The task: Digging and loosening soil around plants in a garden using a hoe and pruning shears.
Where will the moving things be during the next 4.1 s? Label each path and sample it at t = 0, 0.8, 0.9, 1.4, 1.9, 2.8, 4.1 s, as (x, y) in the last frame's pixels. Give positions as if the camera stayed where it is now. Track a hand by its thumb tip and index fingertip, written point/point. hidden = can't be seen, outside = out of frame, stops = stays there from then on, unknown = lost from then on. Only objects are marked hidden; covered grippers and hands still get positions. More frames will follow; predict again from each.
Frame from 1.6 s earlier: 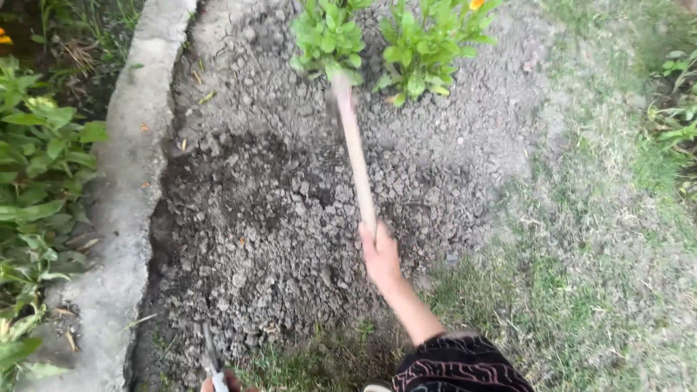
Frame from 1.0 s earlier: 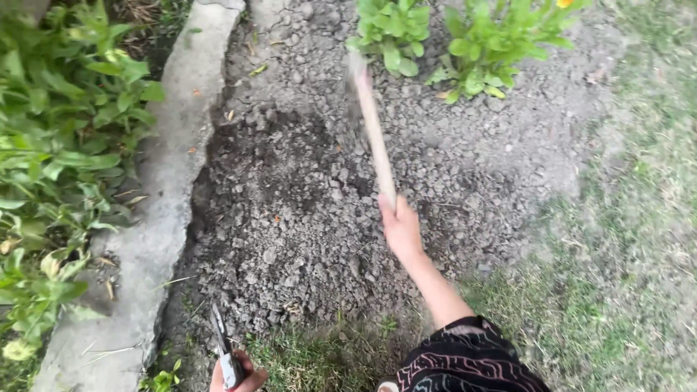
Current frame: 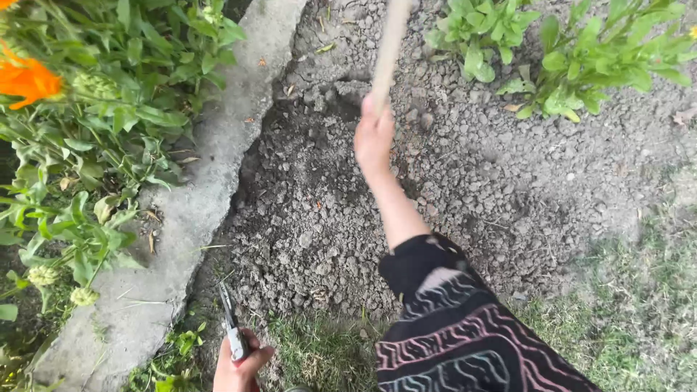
wooden-handled hoe: (388, 54) (322, 143) (325, 142) (376, 121) (432, 56) (355, 203) (603, 269)
red-handled pruning shears: (235, 338) (224, 356) (223, 360) (242, 341) (247, 338) (283, 315) (284, 223)
left hand: (269, 354)/(253, 342) (258, 363)/(241, 359) (254, 364)/(239, 358) (272, 356)/(255, 345) (278, 360)/(265, 349) (307, 327)/(296, 311) (305, 244)/(298, 239)
right hand: (367, 110)/(363, 118) (317, 177)/(308, 193) (331, 190)/(325, 203) (384, 197)/(396, 189) (410, 146)/(420, 144) (384, 256)/(394, 260) (603, 291)/(581, 293)

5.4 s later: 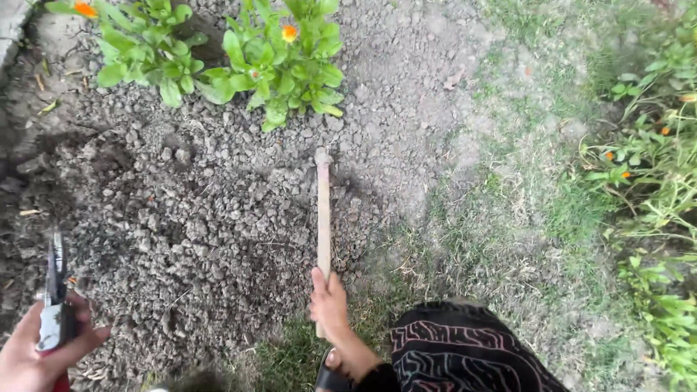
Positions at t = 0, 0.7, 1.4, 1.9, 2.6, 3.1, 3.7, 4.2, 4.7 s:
wooden-handled hoe: (323, 234) (397, 237) (433, 231) (388, 213) (363, 204) (426, 129) (271, 135) (282, 174) (426, 98)
red-handled pruning shears: (54, 318) (232, 237) (212, 258) (215, 262) (213, 272) (204, 268) (174, 273) (180, 271) (204, 271)
left hand: (103, 338)/(77, 321) (257, 256)/(244, 239) (238, 267)/(227, 250) (240, 276)/(228, 260) (240, 284)/(226, 271) (229, 283)/(213, 270) (202, 285)/(184, 279) (207, 282)/(192, 275) (230, 286)/(215, 276)
right hand: (314, 272)/(311, 283) (387, 292)/(387, 301) (410, 275)/(409, 285) (369, 245)/(367, 253) (353, 238)/(354, 249) (362, 184)/(351, 192) (280, 211)/(290, 211) (291, 241)/(300, 248) (382, 164)/(379, 174)

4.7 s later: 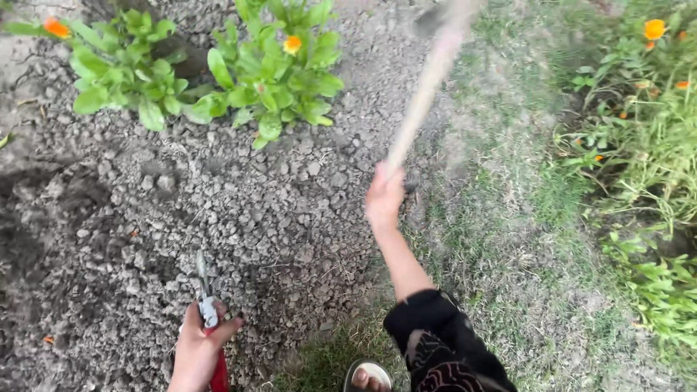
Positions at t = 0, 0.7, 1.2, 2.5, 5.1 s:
wooden-handled hoe: (419, 103) (410, 165) (521, 122) (465, 141) outside
red-handled pruning shears: (208, 310) (229, 304) (221, 305) (221, 285) hidden
left hand: (240, 322)/(221, 313) (257, 317)/(236, 304) (250, 316)/(230, 303) (246, 291)/(237, 288) unknown
right hand: (381, 172)/(380, 183) (403, 198)/(405, 205) (467, 179)/(462, 185) (436, 199)/(436, 207) (402, 46)/(397, 60)

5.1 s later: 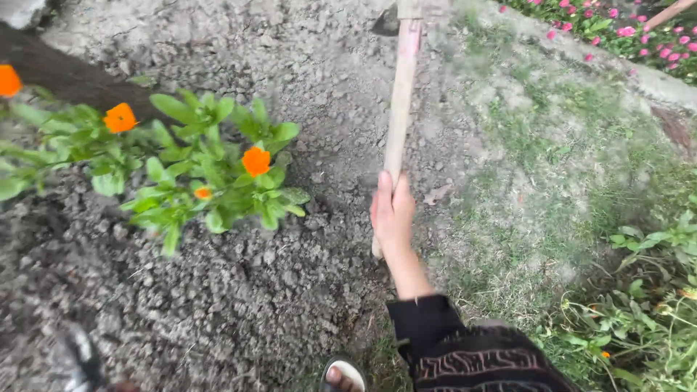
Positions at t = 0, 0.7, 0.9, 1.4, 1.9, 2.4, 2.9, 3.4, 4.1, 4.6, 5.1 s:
wooden-handled hoe: (400, 114) (360, 154) (334, 247) (353, 166) (463, 126) (478, 177) (446, 223) (412, 293) (394, 195) (402, 118) (405, 103)
red-handled pruning shears: hidden (217, 305) (219, 310) (231, 318) (255, 327) (237, 318) (234, 330) (244, 333) (229, 331) (233, 327) (227, 336)
right hand: (383, 182)/(379, 190) (339, 217)/(335, 222) (334, 266)/(333, 280) (351, 197)/(353, 206) (421, 175)/(423, 182) (442, 225)/(443, 231) (430, 242)/(427, 256) (400, 316)/(399, 324) (383, 209)/(379, 221) (380, 161)/(379, 168) (373, 142)/(366, 148)

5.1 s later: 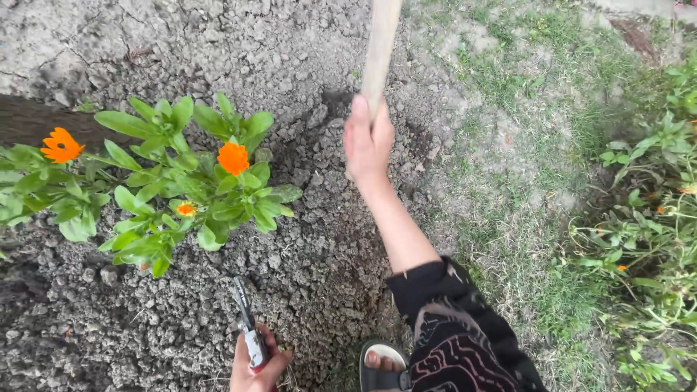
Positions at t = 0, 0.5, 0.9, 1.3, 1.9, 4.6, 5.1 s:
wooden-handled hoe: (379, 54) (333, 108) (335, 128) (428, 51) (432, 78) (379, 107) outside
right hand: (355, 105)/(349, 114) (340, 169)/(339, 179) (336, 142)/(337, 159) (407, 96)/(402, 115) (416, 123)/(410, 133) (378, 124)/(382, 134) (367, 44)/(371, 48)

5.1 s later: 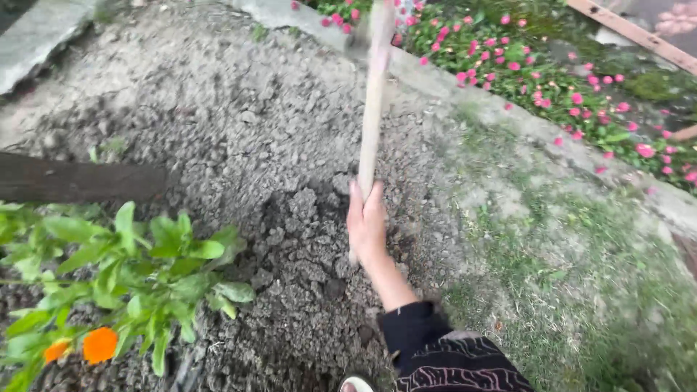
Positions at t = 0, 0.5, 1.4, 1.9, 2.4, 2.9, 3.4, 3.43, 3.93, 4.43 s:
wooden-handled hoe: (372, 120) (337, 132) (248, 259) (297, 113) (331, 159) (338, 195) (410, 238) (412, 246) (517, 170) (491, 231)
red-handled pruning shears: hidden (230, 391) outside outside outside outside (257, 391) (257, 391) outside (243, 388)
right hand: (350, 198)/(357, 199) (325, 208)/(329, 208) (257, 276)/(265, 280) (281, 190)/(290, 186) (336, 222)/(343, 228) (332, 221)/(336, 233) (395, 262)/(397, 269) (399, 269)/(402, 278) (453, 230)/(464, 229) (457, 291)/(460, 298)

